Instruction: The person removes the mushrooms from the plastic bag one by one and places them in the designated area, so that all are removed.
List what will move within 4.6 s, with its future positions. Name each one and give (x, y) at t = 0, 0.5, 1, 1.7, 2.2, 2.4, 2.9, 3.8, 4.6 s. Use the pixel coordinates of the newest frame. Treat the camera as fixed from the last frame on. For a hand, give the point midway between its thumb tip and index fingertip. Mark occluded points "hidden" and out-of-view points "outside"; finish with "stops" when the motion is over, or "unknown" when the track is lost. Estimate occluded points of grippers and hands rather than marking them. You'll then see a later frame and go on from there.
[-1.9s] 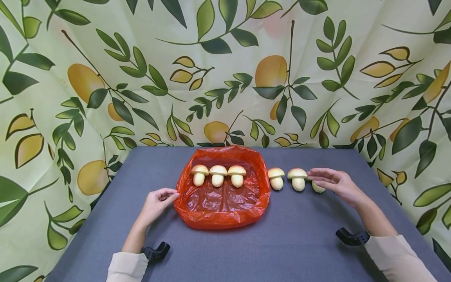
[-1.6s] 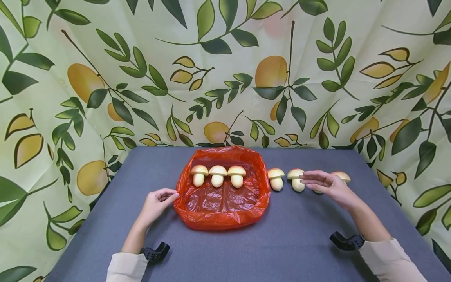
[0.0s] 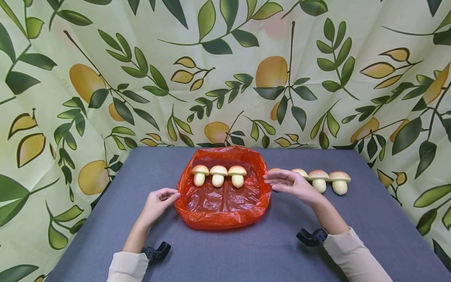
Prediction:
right hand: (273, 182) (265, 182) (255, 181) (246, 178) (241, 172) (241, 171) (239, 169) (236, 176) (235, 178)

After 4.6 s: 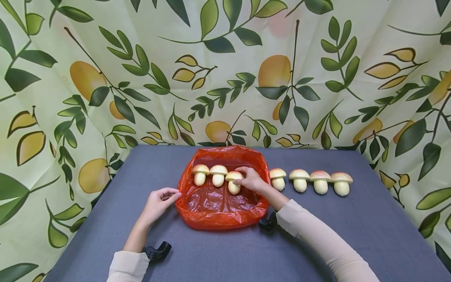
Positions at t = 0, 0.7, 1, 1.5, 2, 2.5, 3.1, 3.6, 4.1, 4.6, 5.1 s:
cream toy mushroom with orange-tinted cap: (234, 181) (234, 182) (233, 181) (233, 182) (232, 186) (235, 188) (240, 188) (249, 189) (260, 191) (268, 192) (275, 194)
right hand: (236, 178) (236, 177) (235, 177) (235, 177) (234, 182) (236, 183) (242, 184) (252, 185) (263, 187) (273, 188) (280, 191)

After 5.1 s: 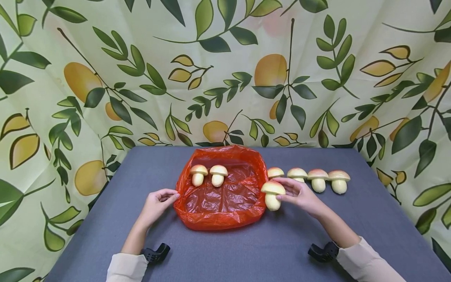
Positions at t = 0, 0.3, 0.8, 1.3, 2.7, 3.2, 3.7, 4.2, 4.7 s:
cream toy mushroom with orange-tinted cap: (273, 193) (275, 197) (281, 200) (283, 202) (280, 198) stops
right hand: (278, 190) (281, 193) (287, 196) (286, 198) (287, 196) (288, 195) (292, 193) (290, 188) (271, 186)

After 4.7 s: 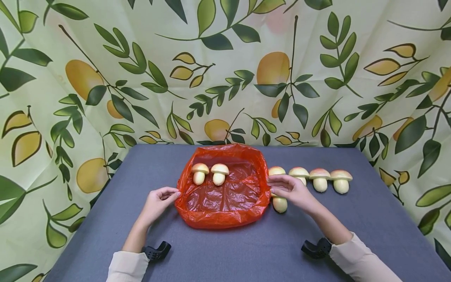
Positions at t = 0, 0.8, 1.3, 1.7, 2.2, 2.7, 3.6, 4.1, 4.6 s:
cream toy mushroom with orange-tinted cap: (219, 173) (219, 173) (219, 173) (218, 173) (217, 178) (217, 178) (216, 182) (216, 181) (219, 186)
right hand: (273, 186) (237, 181) (228, 174) (223, 172) (223, 174) (221, 174) (221, 178) (221, 177) (224, 181)

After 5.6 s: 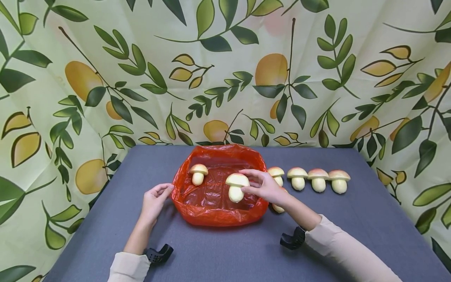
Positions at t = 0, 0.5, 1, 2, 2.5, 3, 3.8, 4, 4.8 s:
cream toy mushroom with orange-tinted cap: (237, 186) (249, 184) (260, 185) (276, 185) (284, 187) (295, 190) (299, 197) stops
right hand: (242, 182) (256, 181) (266, 182) (284, 181) (292, 184) (304, 187) (308, 194) stops

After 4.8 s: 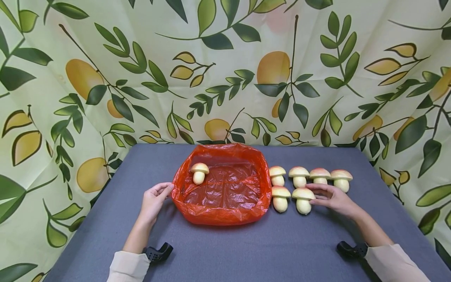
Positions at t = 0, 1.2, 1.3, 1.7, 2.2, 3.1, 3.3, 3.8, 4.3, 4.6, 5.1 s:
right hand: (312, 195) (307, 185) (303, 184) (286, 183) (271, 180) (248, 177) (244, 177) (229, 173) (216, 170) (209, 167) (203, 168)

